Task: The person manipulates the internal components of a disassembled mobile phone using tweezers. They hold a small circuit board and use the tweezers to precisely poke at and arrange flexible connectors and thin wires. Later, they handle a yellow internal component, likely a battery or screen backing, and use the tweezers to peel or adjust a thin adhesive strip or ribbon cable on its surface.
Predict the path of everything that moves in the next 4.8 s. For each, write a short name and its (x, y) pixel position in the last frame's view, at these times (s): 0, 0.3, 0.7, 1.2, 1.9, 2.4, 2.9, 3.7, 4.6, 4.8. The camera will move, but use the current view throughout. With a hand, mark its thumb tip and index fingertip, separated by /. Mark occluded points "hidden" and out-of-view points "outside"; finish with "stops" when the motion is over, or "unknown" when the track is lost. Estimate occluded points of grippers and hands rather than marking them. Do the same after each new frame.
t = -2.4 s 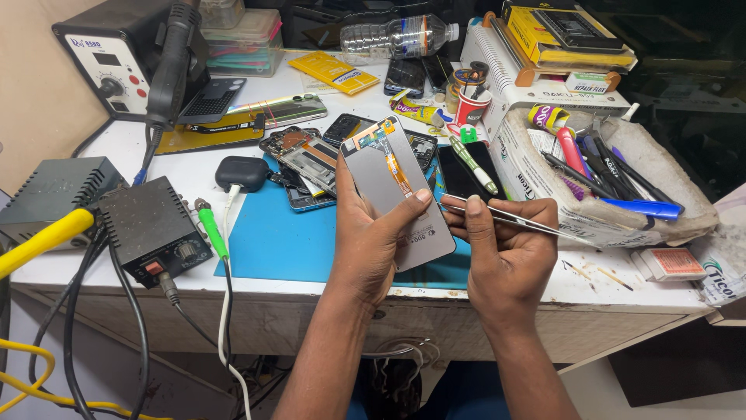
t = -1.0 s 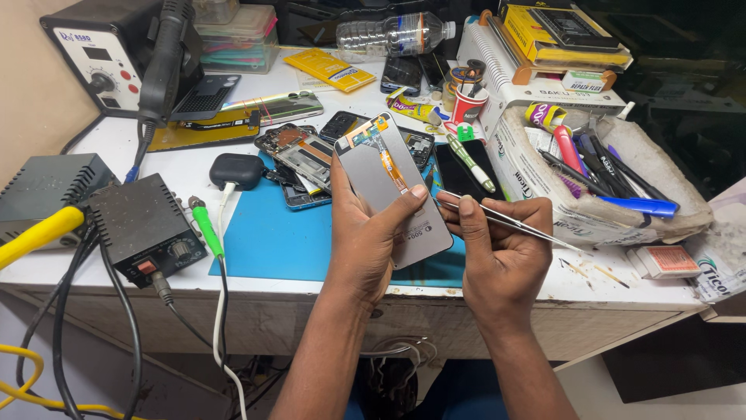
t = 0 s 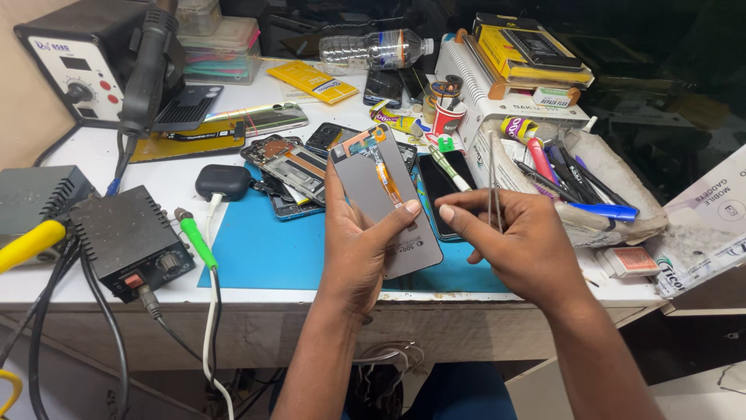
grey phone display panel with orange flex cable: (387, 201) (387, 201) (388, 199) (387, 200) (387, 200) (393, 203) (395, 204) (396, 205) (398, 205) (410, 211)
metal tweezers: (494, 187) (477, 187) (457, 186) (485, 172) (509, 225) (515, 234) stops
left hand: (418, 205)/(361, 140) (417, 205)/(361, 140) (421, 209)/(348, 138) (420, 206)/(354, 140) (415, 200)/(344, 143) (426, 205)/(352, 140) (426, 206)/(355, 147) (427, 205)/(359, 145) (425, 207)/(355, 148) (441, 215)/(390, 143)
right hand: (447, 214)/(441, 209) (439, 219)/(434, 218) (434, 220)/(442, 217) (462, 202)/(465, 209) (471, 217)/(483, 211) (467, 220)/(490, 219) (468, 220)/(491, 220) (468, 222)/(490, 222) (466, 222)/(488, 223) (470, 217)/(493, 219)

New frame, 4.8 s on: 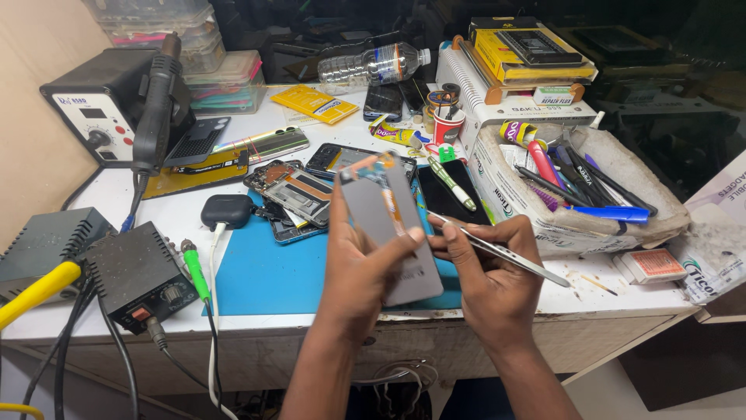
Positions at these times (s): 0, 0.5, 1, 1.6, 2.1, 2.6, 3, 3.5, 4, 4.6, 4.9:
metal tweezers: (500, 250) (504, 252) (504, 251) (501, 253) (507, 253) (506, 249) (510, 250) (510, 249) (507, 247) (489, 261) (497, 256)
left hand: (417, 233)/(368, 163) (408, 225)/(360, 169) (407, 226)/(352, 169) (414, 235)/(352, 171) (412, 227)/(365, 170) (410, 229)/(363, 173) (410, 228)/(366, 171) (409, 228)/(361, 170) (416, 234)/(371, 169) (409, 229)/(366, 169) (410, 229)/(364, 165)
right hand: (452, 231)/(477, 232) (453, 236)/(478, 237) (454, 235)/(476, 234) (451, 233)/(473, 235) (456, 236)/(479, 237) (456, 234)/(480, 233) (460, 234)/(484, 234) (458, 236)/(482, 233) (459, 228)/(484, 230) (458, 235)/(457, 211) (470, 228)/(473, 205)

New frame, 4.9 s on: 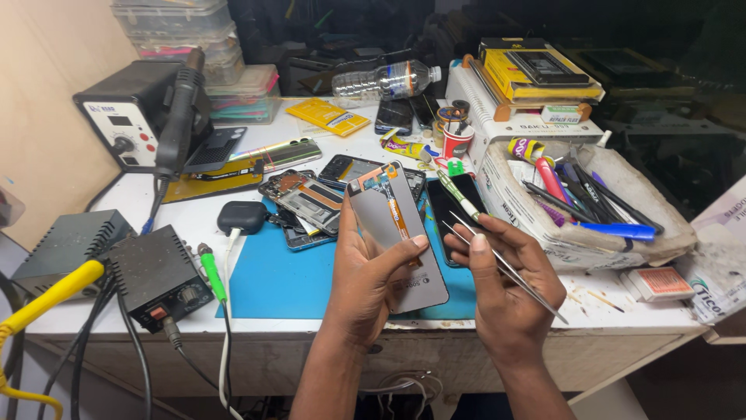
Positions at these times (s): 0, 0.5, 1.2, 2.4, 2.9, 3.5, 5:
metal tweezers: (506, 268) (500, 280) (500, 279) (496, 279) (497, 278) (496, 278) (466, 210)
left hand: (423, 240)/(379, 177) (420, 236)/(377, 181) (418, 238)/(374, 182) (417, 238)/(374, 185) (418, 239)/(377, 185) (420, 239)/(379, 181) (409, 241)/(351, 174)
right hand: (480, 241)/(483, 219) (466, 256)/(477, 253) (464, 254)/(477, 257) (462, 253)/(478, 259) (463, 252)/(476, 258) (460, 254)/(476, 256) (433, 242)/(434, 239)

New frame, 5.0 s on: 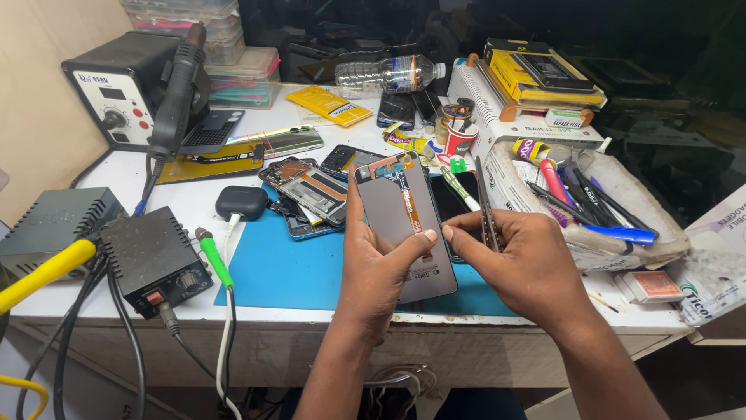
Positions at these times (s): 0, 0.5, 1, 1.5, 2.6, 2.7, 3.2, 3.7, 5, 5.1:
grey phone display panel with orange flex cable: (406, 228) (407, 226) (405, 224) (405, 225) (402, 226) (403, 226) (407, 227) (395, 134) (380, 128) (381, 130)
metal tweezers: (486, 205) (466, 214) (503, 209) (482, 215) (497, 203) (491, 202) (478, 214) (486, 115) (469, 123) (469, 123)
left hand: (432, 234)/(370, 162) (432, 236)/(353, 166) (429, 234)/(362, 161) (431, 235)/(358, 162) (427, 233)/(377, 163) (427, 232)/(380, 163) (432, 236)/(382, 163) (417, 137)/(381, 86) (396, 118)/(367, 93) (397, 118)/(366, 90)
right hand: (452, 236)/(450, 233) (448, 239)/(458, 232) (477, 228)/(476, 237) (454, 241)/(447, 238) (472, 216)/(468, 232) (466, 222)/(462, 242) (456, 247)/(454, 248) (465, 134)/(470, 155) (437, 118)/(444, 112) (436, 118)/(445, 113)

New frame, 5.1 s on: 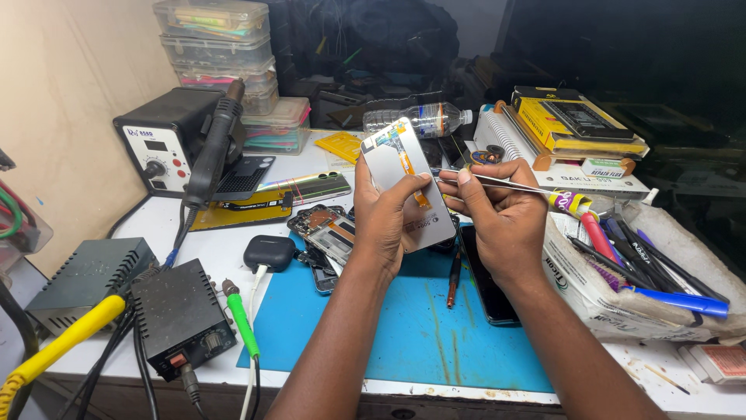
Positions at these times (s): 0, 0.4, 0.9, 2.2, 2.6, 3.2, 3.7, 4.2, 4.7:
left hand: (425, 176)/(394, 146) (425, 178)/(389, 150) (426, 177)/(390, 147) (423, 181)/(375, 154) (425, 179)/(376, 150) (424, 178)/(389, 148) (424, 179)/(382, 145) (425, 180)/(370, 149) (424, 181)/(369, 150)

